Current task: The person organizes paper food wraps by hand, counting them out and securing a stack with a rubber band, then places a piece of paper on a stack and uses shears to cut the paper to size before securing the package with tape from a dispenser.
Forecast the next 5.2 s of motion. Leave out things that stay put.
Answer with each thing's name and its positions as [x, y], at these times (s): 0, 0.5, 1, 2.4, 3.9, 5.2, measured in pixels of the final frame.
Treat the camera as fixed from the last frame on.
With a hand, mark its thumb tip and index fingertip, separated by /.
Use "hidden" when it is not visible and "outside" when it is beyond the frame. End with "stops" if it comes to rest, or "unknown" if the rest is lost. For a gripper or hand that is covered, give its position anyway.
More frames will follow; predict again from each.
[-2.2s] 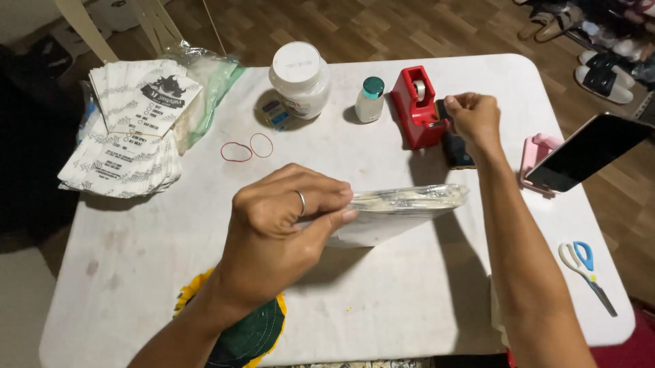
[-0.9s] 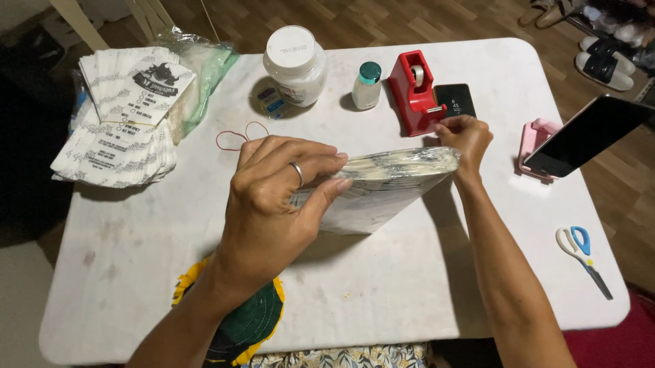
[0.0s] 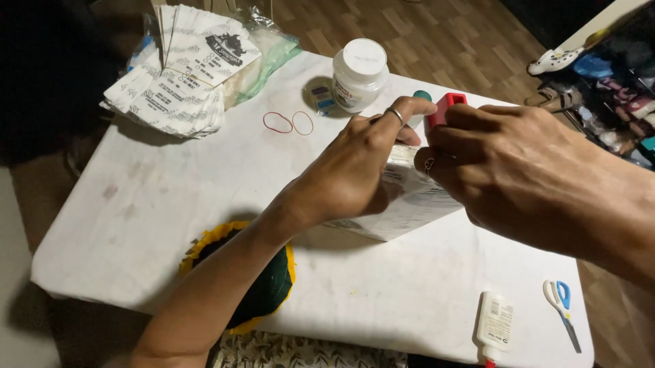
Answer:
plastic-wrapped package of food wraps: [401, 199] [399, 211] [420, 217] [441, 196] [419, 216] [438, 237]
left hand: [410, 181]/[435, 112] [414, 173]/[413, 108] [411, 208]/[410, 126] [435, 182]/[437, 170] [431, 171]/[441, 168] [457, 219]/[436, 213]
right hand: [453, 174]/[453, 177] [454, 169]/[432, 166] [430, 153]/[418, 159] [468, 144]/[471, 144] [499, 186]/[490, 182] [468, 183]/[459, 181]

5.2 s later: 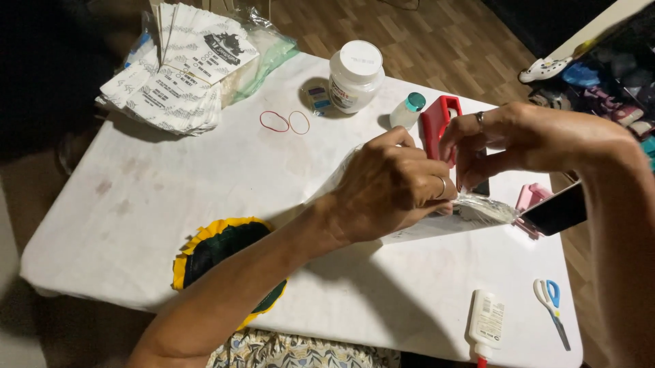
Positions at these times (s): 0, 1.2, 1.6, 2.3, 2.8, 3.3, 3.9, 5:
plastic-wrapped package of food wraps: [435, 220] [429, 179] [435, 179] [440, 178] [437, 177] [420, 182] [406, 181] [419, 181]
left hand: [453, 202]/[433, 196] [497, 179]/[493, 174] [497, 185]/[498, 167] [508, 174]/[508, 173] [507, 175]/[503, 169] [467, 178]/[496, 164] [462, 187]/[501, 165] [495, 200]/[497, 191]
right hand: [463, 171]/[454, 169] [466, 140]/[464, 143] [462, 141]/[465, 142] [467, 158]/[469, 159] [470, 163]/[465, 169] [548, 161]/[556, 165] [518, 192]/[503, 175] [507, 188]/[497, 173]

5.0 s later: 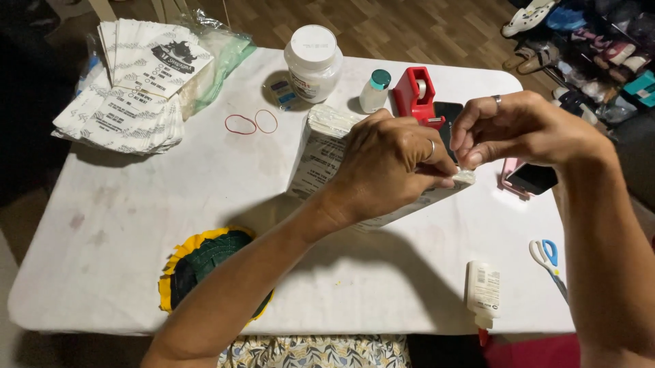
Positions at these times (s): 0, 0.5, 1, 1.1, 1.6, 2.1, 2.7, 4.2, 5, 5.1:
plastic-wrapped package of food wraps: [374, 174] [374, 173] [378, 191] [379, 186] [376, 191] [376, 186] [378, 187] [372, 178] [382, 186] [379, 182]
left hand: [455, 182]/[453, 173] [457, 181]/[457, 167] [422, 174]/[443, 122] [418, 168]/[428, 138] [432, 181]/[435, 168] [435, 170]/[435, 168] [435, 174]/[437, 166] [448, 165]/[408, 153] [434, 190]/[426, 165] [435, 184]/[423, 150]
right hand: [470, 164]/[458, 150] [451, 183]/[432, 169] [442, 164]/[447, 168] [448, 157]/[457, 160] [452, 119]/[449, 120] [436, 110]/[435, 111] [434, 132]/[435, 136] [452, 142]/[460, 150] [434, 187]/[434, 176] [447, 146]/[437, 156]

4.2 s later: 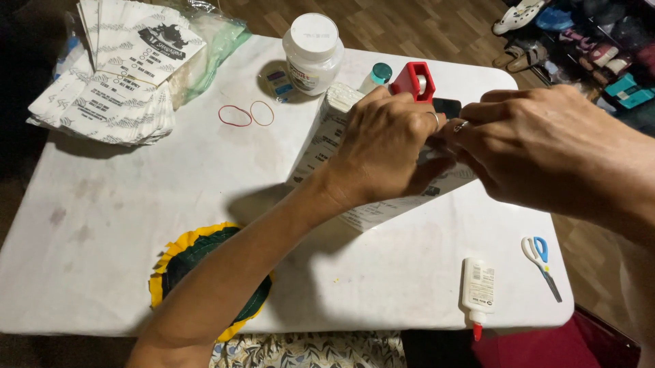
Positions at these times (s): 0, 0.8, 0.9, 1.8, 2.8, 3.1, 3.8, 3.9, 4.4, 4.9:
plastic-wrapped package of food wraps: [379, 174] [387, 182] [384, 178] [339, 198] stops
left hand: [474, 164]/[424, 149] [449, 188]/[443, 162] [449, 181]/[440, 147] [372, 146]/[361, 119] [345, 212]/[340, 176] [345, 211]/[340, 176] [326, 200]/[319, 187] [322, 198]/[316, 188] [217, 140]/[213, 132] [130, 65]/[41, 37]
right hand: [469, 139]/[475, 147] [441, 184]/[441, 173] [458, 143]/[447, 152] [441, 222]/[442, 209] [357, 210]/[353, 181] [358, 212]/[353, 181] [357, 217]/[354, 185] [360, 216]/[358, 185] [360, 217]/[359, 184] [282, 157]/[281, 138]

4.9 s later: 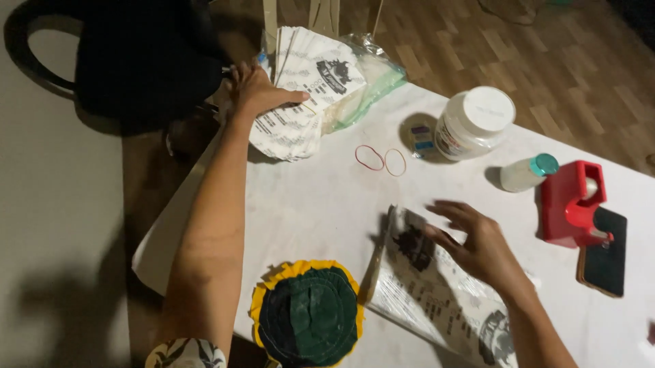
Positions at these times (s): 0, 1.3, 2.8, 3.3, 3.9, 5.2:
rubber-banded stack of printed food wraps: [299, 95] [303, 104] [265, 175] [261, 181] [271, 180] [241, 191]
clear plastic bag with blue label: [264, 59] [264, 59] [264, 59] [264, 59] [264, 59] [296, 92]
left hand: [309, 97]/[250, 56] [297, 106]/[286, 104] [230, 191]/[222, 184] [223, 192]/[217, 186] [217, 181]/[211, 184] [230, 177]/[187, 150]
right hand: [425, 232]/[425, 208] [306, 105]/[333, 123] [292, 171]/[300, 164] [275, 181]/[292, 173] [314, 177]/[317, 173] [324, 136]/[325, 124]

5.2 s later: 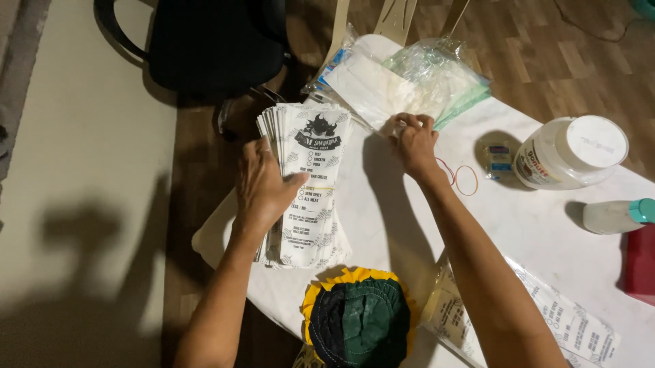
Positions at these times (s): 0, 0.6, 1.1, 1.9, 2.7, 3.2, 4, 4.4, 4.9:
clear plastic bag with blue label: [370, 92] [412, 132] [417, 140] [421, 144] [417, 160] stops
plain white paper sheet: hidden hidden hidden [419, 152] [438, 221] [416, 271] [529, 314] [516, 306] [506, 301]
left hand: [304, 174]/[264, 140] [406, 177]/[400, 128] [424, 170]/[432, 154] [428, 207]/[426, 199] [432, 200]/[427, 230] [395, 263]/[401, 251] [511, 276]/[529, 260] [489, 318]/[495, 313] [489, 314]/[485, 315]
right hand: [391, 142]/[393, 128] [439, 165]/[439, 132] [452, 187]/[435, 184] [461, 193]/[448, 194] [480, 240]/[482, 257] [490, 232]/[486, 222] outside outside outside

